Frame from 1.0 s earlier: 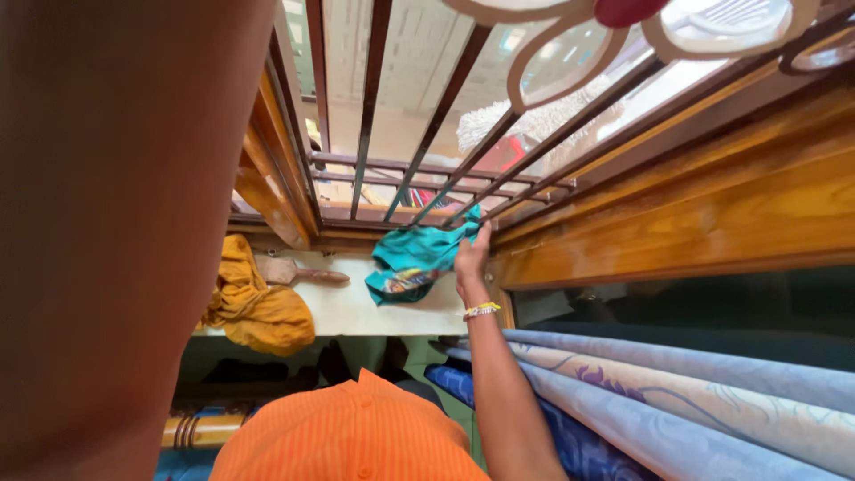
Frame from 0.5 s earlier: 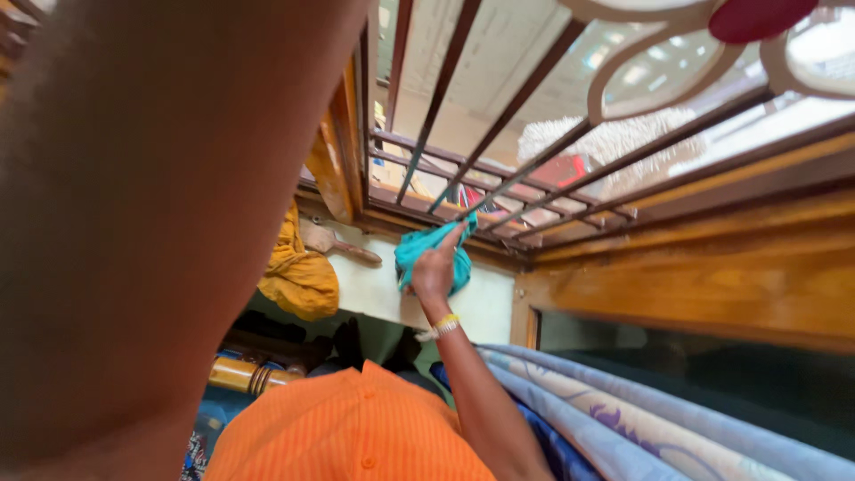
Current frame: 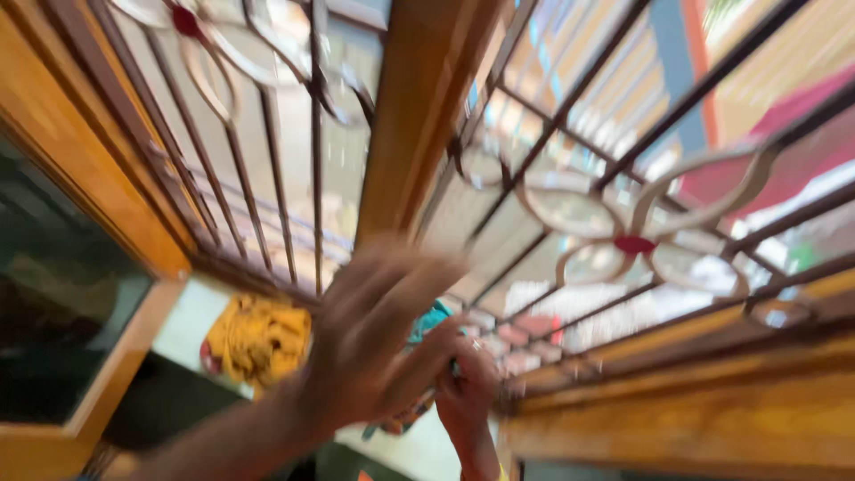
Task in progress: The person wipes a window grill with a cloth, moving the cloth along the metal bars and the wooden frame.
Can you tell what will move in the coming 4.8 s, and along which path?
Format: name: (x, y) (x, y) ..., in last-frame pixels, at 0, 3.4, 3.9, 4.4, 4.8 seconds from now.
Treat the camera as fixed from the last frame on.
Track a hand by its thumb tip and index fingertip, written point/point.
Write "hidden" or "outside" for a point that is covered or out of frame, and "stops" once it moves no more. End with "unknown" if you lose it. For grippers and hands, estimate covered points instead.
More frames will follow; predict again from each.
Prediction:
right hand: (430, 354)/(439, 353) outside outside outside unknown

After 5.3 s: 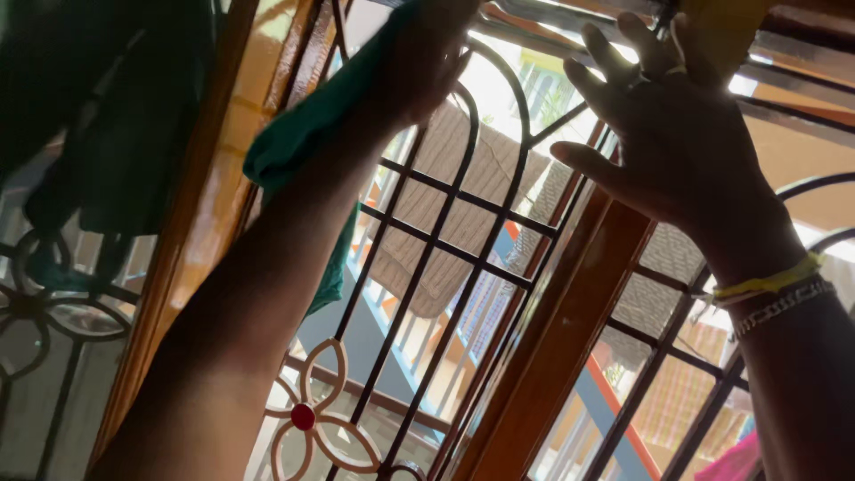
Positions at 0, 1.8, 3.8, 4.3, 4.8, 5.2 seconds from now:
teal cloth: (310, 140) (412, 172) hidden hidden (301, 187) (291, 202)
left hand: (463, 54)/(472, 17) (622, 52)/(636, 38) unknown
right hand: (560, 155)/(576, 60) (594, 135)/(588, 133) (608, 130)/(582, 134) (606, 135)/(587, 127) (604, 125)/(586, 122) (600, 141)/(584, 137)

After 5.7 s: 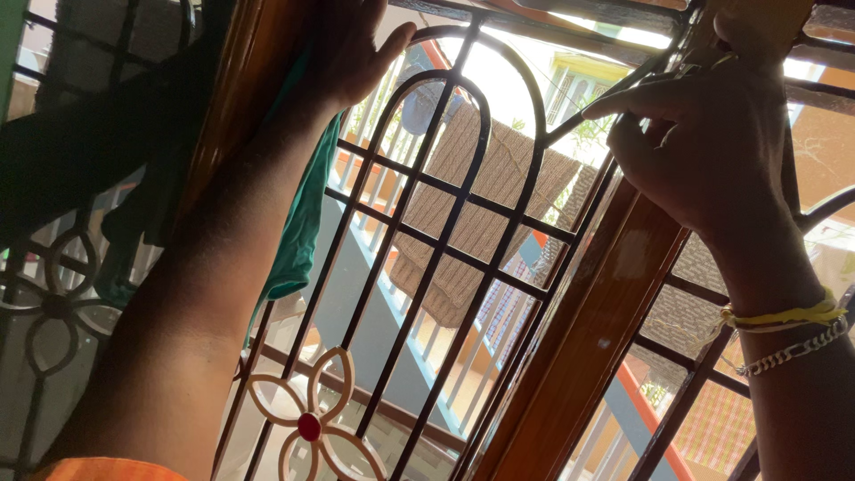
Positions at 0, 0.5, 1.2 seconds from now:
teal cloth: (302, 200) (311, 199) (404, 188)
left hand: (409, 38)/outside (433, 34)/outside (655, 94)/(685, 30)
right hand: (624, 119)/(603, 124) (627, 116)/(607, 116) (620, 112)/(624, 132)

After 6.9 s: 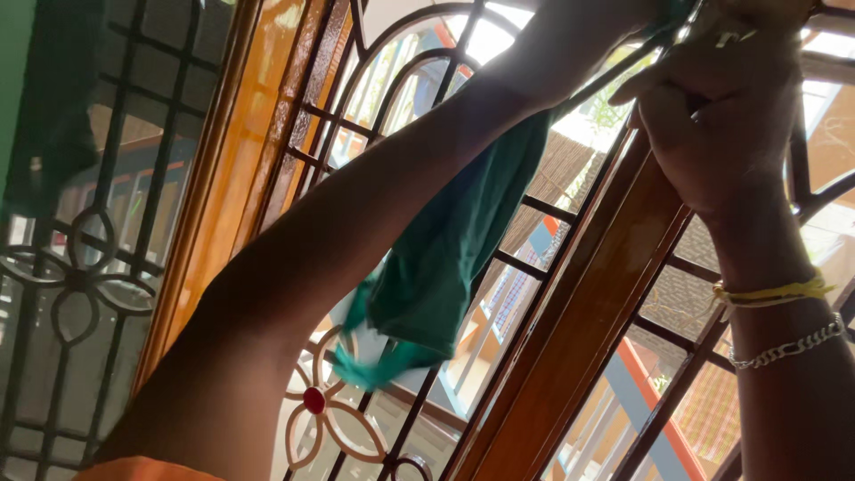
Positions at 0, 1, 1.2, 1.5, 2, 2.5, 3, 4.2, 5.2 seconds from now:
teal cloth: (448, 240) (530, 270) (466, 268) (468, 210) (468, 237) (480, 292) (466, 339) (578, 309) (447, 211)
left hand: (627, 4)/(629, 2) (440, 108)/(423, 56) (441, 132)/(423, 91) (433, 128)/(421, 112) (428, 125)/(418, 115) (434, 123)/(423, 121) (436, 124)/(427, 126) (423, 125)/(409, 116) (426, 130)/(409, 123)
right hand: (683, 90)/(652, 110) (552, 12)/outside (508, 24)/(531, 19) (534, 47)/(540, 35) (533, 47)/(539, 41) (554, 87)/(584, 109) (581, 93)/(576, 88) (703, 74)/(700, 62) (452, 0)/outside

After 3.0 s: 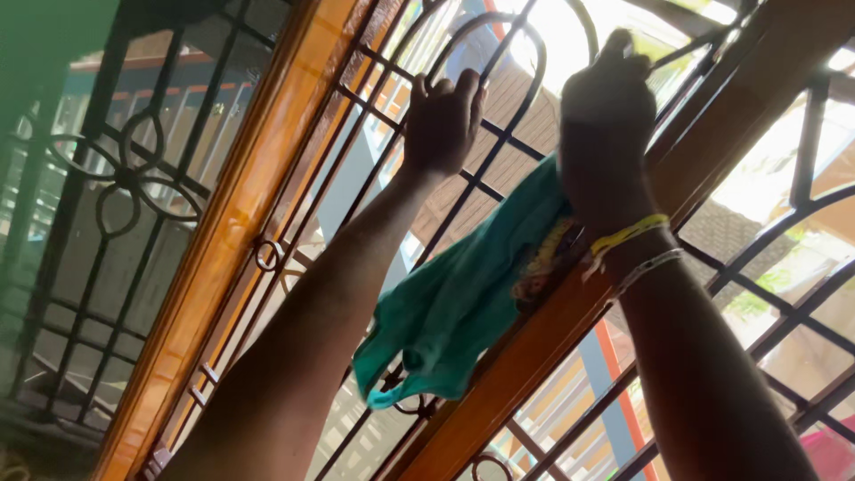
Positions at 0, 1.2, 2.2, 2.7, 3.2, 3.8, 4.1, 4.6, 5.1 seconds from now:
teal cloth: (474, 287) (575, 278) (476, 172) (455, 191) (437, 139) (436, 134) (442, 158) (415, 174) (485, 233)
left hand: (480, 89)/(471, 90) (468, 87)/(457, 77) (470, 92)/(455, 84) (477, 106)/(464, 108) (419, 89)/(454, 86) (403, 74)/(461, 70) (417, 88)/(462, 86) (458, 111)/(458, 103) (466, 91)/(457, 85)
right hand: (619, 81)/(617, 76) (731, 82)/(731, 70) outside outside outside outside outside (408, 12)/(413, 12) (515, 16)/(513, 12)

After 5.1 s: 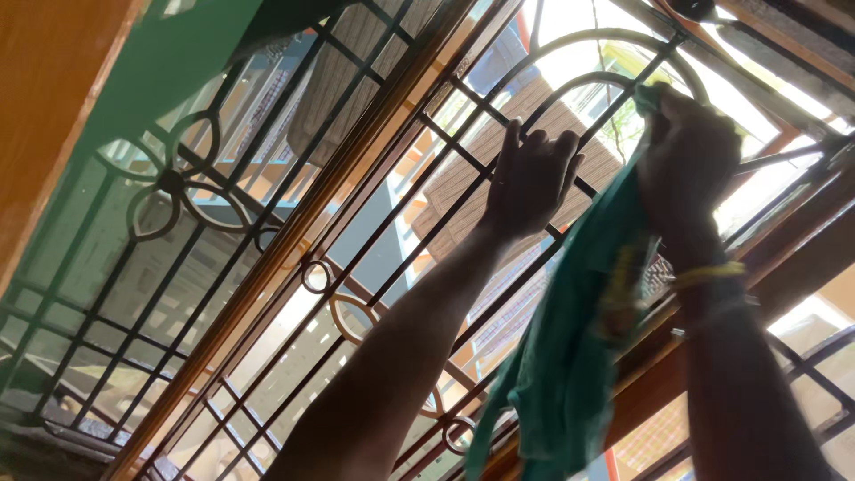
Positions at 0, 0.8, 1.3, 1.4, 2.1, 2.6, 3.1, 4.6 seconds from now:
teal cloth: (585, 301) (550, 265) (577, 285) (609, 277) (550, 268) (560, 241) (549, 259) (529, 269)
left hand: (580, 156)/(569, 146) (579, 157)/(568, 149) (581, 157)/(571, 152) (580, 156)/(569, 151) (577, 161)/(500, 100) (579, 170)/(491, 96) (534, 155)/(493, 96) (559, 161)/(561, 102)
right hand: (657, 99)/(654, 93) (645, 107)/(653, 83) (709, 159)/(702, 127) (766, 108)/(753, 66) (554, 94)/(567, 90) (572, 92)/(569, 86) (560, 97)/(549, 100) (617, 126)/(603, 124)

